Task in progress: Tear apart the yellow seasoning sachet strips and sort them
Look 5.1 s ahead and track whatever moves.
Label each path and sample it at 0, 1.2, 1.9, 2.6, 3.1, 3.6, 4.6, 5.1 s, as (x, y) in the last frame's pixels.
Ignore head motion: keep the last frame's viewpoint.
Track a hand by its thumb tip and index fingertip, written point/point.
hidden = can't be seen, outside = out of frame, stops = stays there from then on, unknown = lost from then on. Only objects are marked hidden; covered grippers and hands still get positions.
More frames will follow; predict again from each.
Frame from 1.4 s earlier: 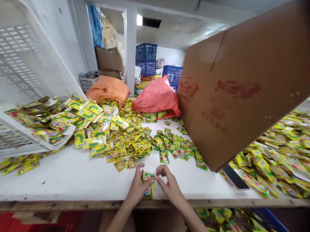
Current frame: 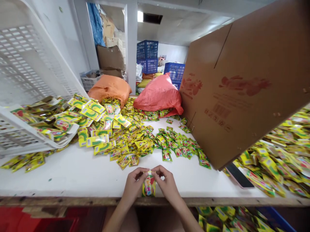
small yellow-green carton: (104, 148) (94, 143) (92, 165) (105, 167) (142, 177) (146, 178) (149, 184) (149, 185)
yellow seasoning sachet: hidden hidden (99, 166) (122, 181) stops
yellow seasoning sachet: hidden hidden (137, 165) (166, 158) (166, 167) (170, 178) (163, 164) (155, 168)
green seasoning sachet: (167, 155) (167, 155) (167, 155) (168, 156) (168, 156) (169, 169) (167, 162) (156, 166)
left hand: (148, 173)/(150, 171) (103, 153)/(105, 146) (96, 163)/(92, 161) (113, 164)/(109, 161) (147, 174)/(146, 175) (152, 175)/(150, 176) (156, 180)/(152, 181) (157, 183)/(155, 181)

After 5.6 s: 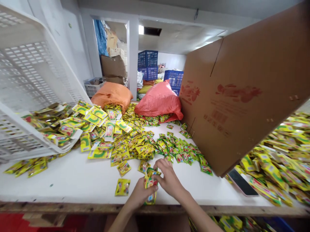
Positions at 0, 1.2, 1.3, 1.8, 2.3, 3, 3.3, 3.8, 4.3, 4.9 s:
small yellow-green carton: (151, 189) (153, 190) (153, 190) (150, 190) (150, 192) (158, 194) hidden hidden hidden hidden
small yellow-green carton: (100, 153) (100, 153) (100, 153) (100, 153) (100, 153) (100, 153) (100, 155) (97, 152) (117, 167) (140, 176)
yellow seasoning sachet: (123, 187) (123, 187) (123, 187) (123, 187) (123, 187) (123, 187) (123, 187) (123, 187) (165, 163) (168, 168)
left hand: (158, 187)/(156, 184) (158, 184)/(156, 177) (156, 184)/(153, 173) (150, 183)/(149, 176) (149, 183)/(151, 181) (143, 182)/(145, 172) (99, 155)/(95, 147) (105, 154)/(109, 147) (111, 169)/(114, 163) (139, 180)/(135, 172)
right hand: (155, 174)/(155, 171) (156, 182)/(155, 178) (158, 182)/(159, 175) (155, 179)/(153, 178) (154, 183)/(151, 182) (166, 185)/(161, 184) unknown

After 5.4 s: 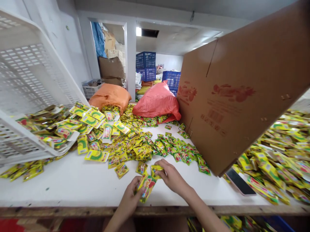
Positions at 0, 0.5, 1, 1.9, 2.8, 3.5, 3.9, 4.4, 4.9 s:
small yellow-green carton: (146, 187) (147, 190) (144, 190) (142, 192) (145, 190) (145, 194) (144, 194) (147, 193) hidden
yellow seasoning sachet: (156, 171) (153, 177) (151, 175) (146, 176) hidden hidden hidden hidden hidden
left hand: (146, 187)/(147, 183) (146, 189)/(147, 185) (145, 189)/(146, 185) (143, 189)/(145, 182) (144, 186)/(140, 175) (144, 188)/(148, 185) (145, 180)/(147, 180) (138, 181)/(142, 176) (95, 162)/(98, 150)
right hand: (158, 171)/(155, 169) (159, 180)/(154, 180) (151, 181)/(149, 174) (150, 177)/(152, 176) (152, 184)/(153, 177) (151, 188)/(148, 185) (149, 180)/(148, 181) (156, 184)/(153, 183) (158, 179)/(157, 182)

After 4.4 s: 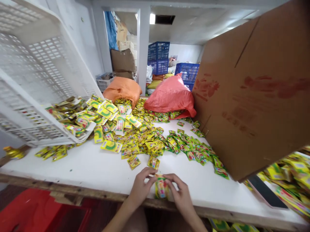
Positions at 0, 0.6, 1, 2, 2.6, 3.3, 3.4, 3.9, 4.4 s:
small yellow-green carton: (111, 146) (112, 146) (126, 179) (163, 185) (169, 188) (166, 188) (166, 188) (162, 186) (163, 187)
yellow seasoning sachet: (154, 163) (154, 163) (160, 169) (198, 168) (175, 169) (169, 173) (167, 174) hidden hidden
left hand: (152, 174)/(155, 170) (110, 151)/(112, 140) (129, 169)/(129, 168) (169, 174)/(168, 172) (179, 186)/(176, 184) (175, 183)/(174, 177) (175, 184)/(174, 178) (169, 180)/(166, 174) (165, 188)/(164, 171)
right hand: (170, 180)/(166, 178) (172, 175)/(170, 177) (160, 168)/(162, 167) (193, 165)/(194, 167) (169, 164)/(172, 167) (171, 170)/(171, 169) (168, 172)/(167, 175) (166, 174)/(164, 175) (160, 178)/(162, 183)

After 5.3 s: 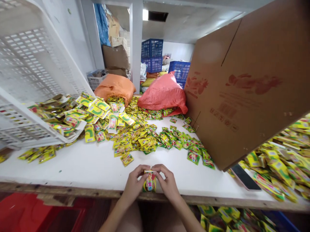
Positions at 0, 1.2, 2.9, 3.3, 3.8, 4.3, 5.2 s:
small yellow-green carton: (112, 123) (112, 123) (112, 124) (112, 156) (143, 179) (143, 178) (168, 180)
yellow seasoning sachet: hidden hidden hidden hidden hidden (150, 157) (175, 168)
left hand: (149, 173)/(150, 169) (149, 169)/(152, 171) (112, 130)/(110, 129) (114, 150)/(113, 149) (150, 185)/(148, 179) (147, 179)/(146, 174) (170, 175)/(169, 170)
right hand: (155, 172)/(153, 169) (155, 171)/(153, 171) (170, 179)/(167, 178) (144, 146)/(148, 136) (150, 160)/(146, 160) (149, 159)/(146, 153) (172, 169)/(173, 173)

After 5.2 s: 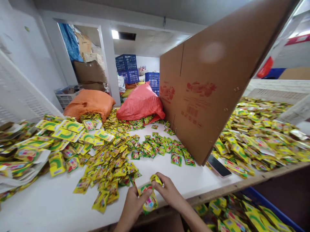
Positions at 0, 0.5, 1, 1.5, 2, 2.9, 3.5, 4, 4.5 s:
small yellow-green carton: (148, 197) (147, 195) (143, 193) (143, 195) (141, 201) (146, 192) (142, 200) (138, 201) (138, 204)
yellow seasoning sachet: (156, 180) (167, 172) (177, 159) (177, 165) (151, 172) hidden hidden hidden hidden
left hand: (152, 189)/(152, 183) (150, 191)/(149, 186) (147, 189)/(147, 188) (148, 191)/(148, 189) (154, 196)/(151, 195) (146, 188)/(144, 182) (140, 195)/(140, 192) (138, 194)/(139, 186) (139, 192)/(142, 190)
right hand: (153, 181)/(155, 186) (164, 170)/(163, 174) (177, 160)/(177, 159) (177, 166)/(174, 162) (153, 174)/(152, 170) (143, 187)/(143, 186) (146, 190)/(145, 188) (145, 189)/(142, 184) (144, 192)/(141, 191)

